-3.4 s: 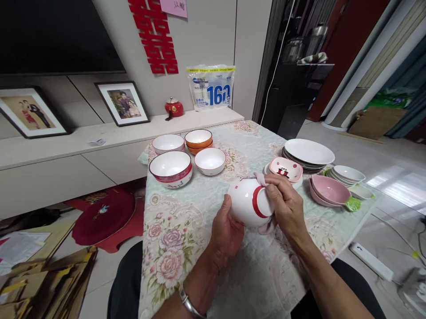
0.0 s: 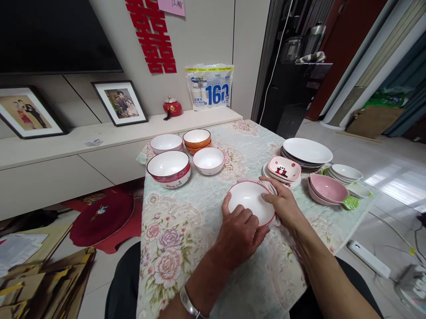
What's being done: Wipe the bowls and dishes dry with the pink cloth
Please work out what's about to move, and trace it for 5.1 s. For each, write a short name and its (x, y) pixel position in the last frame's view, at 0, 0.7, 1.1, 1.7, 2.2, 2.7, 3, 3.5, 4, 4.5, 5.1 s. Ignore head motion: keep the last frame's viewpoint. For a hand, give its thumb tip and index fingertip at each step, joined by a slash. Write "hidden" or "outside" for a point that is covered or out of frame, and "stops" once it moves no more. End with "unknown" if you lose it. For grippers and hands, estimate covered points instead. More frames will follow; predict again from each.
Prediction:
white bowl with red rim: (250, 202) (252, 199) (255, 218) (247, 198) (246, 210) (237, 198) (249, 206) (235, 199) (230, 196) (245, 198) (231, 193)
pink cloth: (270, 189) (269, 185) (243, 185) (259, 197) (248, 184) (248, 199) (255, 183) (246, 200) (246, 184) (243, 221) (266, 232)
left hand: (268, 228)/(261, 231) (246, 200)/(233, 185) (263, 222)/(256, 195) (249, 208)/(231, 186) (242, 203)/(237, 188) (231, 197)/(221, 185) (248, 205)/(237, 188) (226, 195)/(218, 185) (215, 189)/(220, 179) (232, 196)/(231, 184) (215, 189)/(213, 179)
right hand: (262, 193)/(259, 179) (260, 185)/(260, 175) (253, 194)/(240, 188) (256, 185)/(256, 189) (258, 189)/(251, 181) (247, 189)/(247, 193) (261, 188)/(255, 180) (245, 189)/(247, 197) (254, 193)/(245, 178) (236, 198)/(231, 202) (257, 216)/(258, 210)

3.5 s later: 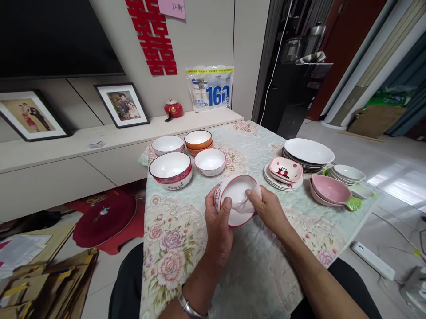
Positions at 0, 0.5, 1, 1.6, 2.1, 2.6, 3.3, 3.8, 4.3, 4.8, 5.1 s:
white bowl with red rim: (237, 200) (232, 197) (248, 200) (234, 195) (233, 188) (248, 164) (274, 137) (271, 138) (275, 139) stops
white bowl with red rim: (210, 161) (210, 161) (210, 161) (210, 161) (210, 161) (210, 161) (210, 161) (210, 161) (210, 162) (225, 171) (229, 180)
pink cloth: (248, 201) (247, 185) (244, 223) (268, 233) (265, 235) stops
left hand: (228, 196)/(220, 186) (217, 190)/(221, 180) (234, 197)/(232, 185) (217, 190)/(215, 180) (214, 183)/(228, 177) (225, 184)/(225, 180) (236, 188)/(235, 186) (237, 188)/(236, 187) (235, 190)/(235, 187) (215, 179)/(225, 179) (225, 184)/(221, 178)
right hand: (247, 190)/(249, 198) (255, 194)/(246, 180) (237, 200)/(233, 203) (259, 217)/(260, 211) (244, 202)/(243, 211) (258, 171)/(254, 175) (275, 138)/(274, 140) (270, 140)/(269, 139) (216, 171)/(214, 172) (237, 186)/(233, 190) (240, 198)/(230, 197)

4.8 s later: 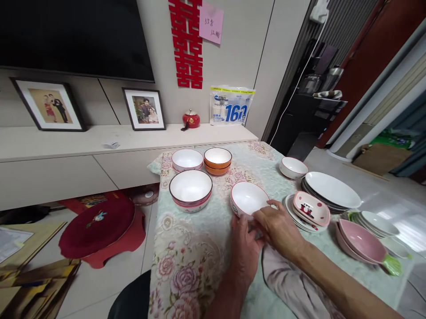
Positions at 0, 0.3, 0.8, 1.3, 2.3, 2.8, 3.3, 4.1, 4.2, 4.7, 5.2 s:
white bowl with red rim: (250, 201) (255, 214) (259, 216) (270, 232) (258, 220) (254, 219) (255, 221) (253, 220) (255, 220) (257, 220) (253, 220)
pink cloth: (292, 282) (292, 282) (293, 268) (263, 212) (259, 249) (247, 230) (249, 226) (246, 222) (245, 221) (254, 235) (245, 223)
left hand: (244, 213)/(251, 211) (256, 221)/(246, 210) (260, 225)/(248, 210) (279, 240)/(264, 212) (258, 227)/(243, 210) (253, 223)/(246, 213) (252, 222)/(242, 210) (254, 226)/(240, 212) (254, 227)/(241, 212) (258, 228)/(242, 211) (253, 226)/(241, 211)
right hand: (263, 222)/(258, 226) (272, 241)/(260, 237) (303, 266)/(284, 253) (272, 226)/(262, 221) (261, 248)/(255, 251) (266, 248)/(257, 251) (268, 241)/(261, 248) (260, 247)/(253, 249) (256, 246)/(252, 247) (256, 246)/(254, 248) (265, 246)/(255, 249)

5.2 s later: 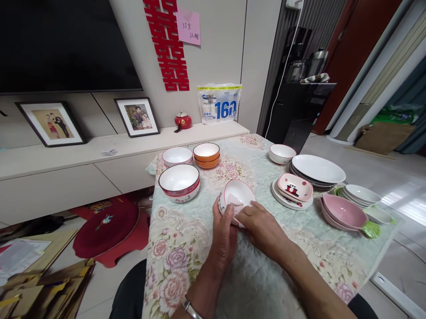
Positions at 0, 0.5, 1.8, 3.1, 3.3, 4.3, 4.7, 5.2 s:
white bowl with red rim: (237, 202) (237, 201) (237, 204) (254, 219) (255, 216) (252, 218) (257, 222) (250, 224)
pink cloth: (236, 209) (236, 208) (246, 214) (250, 192) (253, 190) (269, 198) (262, 196) (255, 201)
left hand: (231, 204)/(225, 195) (228, 204)/(225, 194) (225, 202)/(231, 195) (260, 234)/(239, 198) (259, 233)/(242, 199) (244, 217)/(239, 199) (251, 222)/(247, 201) (248, 220)/(236, 200)
right hand: (247, 223)/(239, 227) (246, 223)/(238, 227) (257, 216)/(249, 218) (266, 191)/(259, 199) (269, 187)/(261, 198) (259, 201)/(254, 191) (270, 202)/(256, 191) (261, 207)/(249, 196)

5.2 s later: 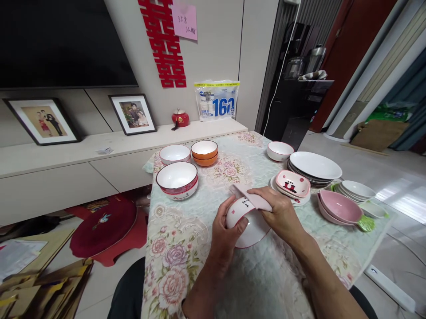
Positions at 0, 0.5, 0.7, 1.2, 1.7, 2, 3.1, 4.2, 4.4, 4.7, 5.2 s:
white bowl with red rim: (248, 221) (247, 213) (254, 220) (245, 215) (251, 218) (246, 218) (238, 206) (247, 210) (247, 212) (242, 207) (255, 220)
pink cloth: (253, 198) (267, 196) (254, 197) (259, 195) (256, 194) (252, 195) (260, 203) (239, 229) (243, 218) (238, 220) (259, 186)
left hand: (246, 216)/(234, 197) (244, 213)/(232, 193) (256, 223)/(241, 197) (240, 211)/(227, 194) (251, 218)/(237, 196) (245, 215)/(234, 195) (223, 202)/(227, 194) (234, 205)/(237, 200) (237, 206)/(234, 197) (230, 204)/(228, 196) (247, 213)/(248, 201)
right hand: (259, 203)/(247, 193) (255, 197)/(253, 195) (266, 202)/(251, 192) (251, 201)/(248, 194) (262, 199)/(252, 189) (259, 201)/(249, 189) (246, 204)/(250, 212) (239, 225)/(239, 235) (253, 222)/(246, 230) (243, 229)/(240, 236) (268, 191)/(259, 180)

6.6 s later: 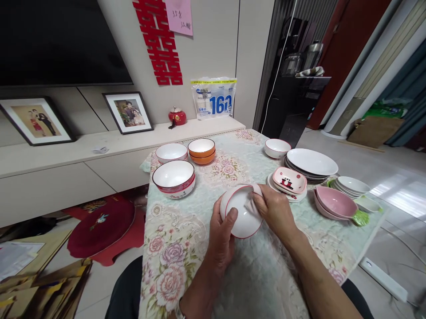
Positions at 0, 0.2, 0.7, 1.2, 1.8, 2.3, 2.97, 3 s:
white bowl with red rim: (242, 211) (237, 206) (247, 214) (238, 207) (239, 211) (233, 204) (249, 211) (249, 211)
pink cloth: (254, 197) (250, 207) (252, 191) (250, 207) (252, 204) (249, 201) (238, 202) (239, 202)
left hand: (235, 206)/(230, 193) (229, 204)/(221, 190) (245, 212)/(237, 195) (234, 206)/(225, 193) (233, 205)/(227, 193) (218, 199)/(228, 189) (235, 205)/(237, 194) (236, 205)/(237, 194)
right hand: (254, 192)/(253, 195) (247, 196)/(251, 204) (262, 195)/(255, 189) (248, 196)/(250, 202) (250, 196)/(253, 201) (255, 196)/(248, 192) (243, 219)/(239, 226) (247, 219)/(242, 225)

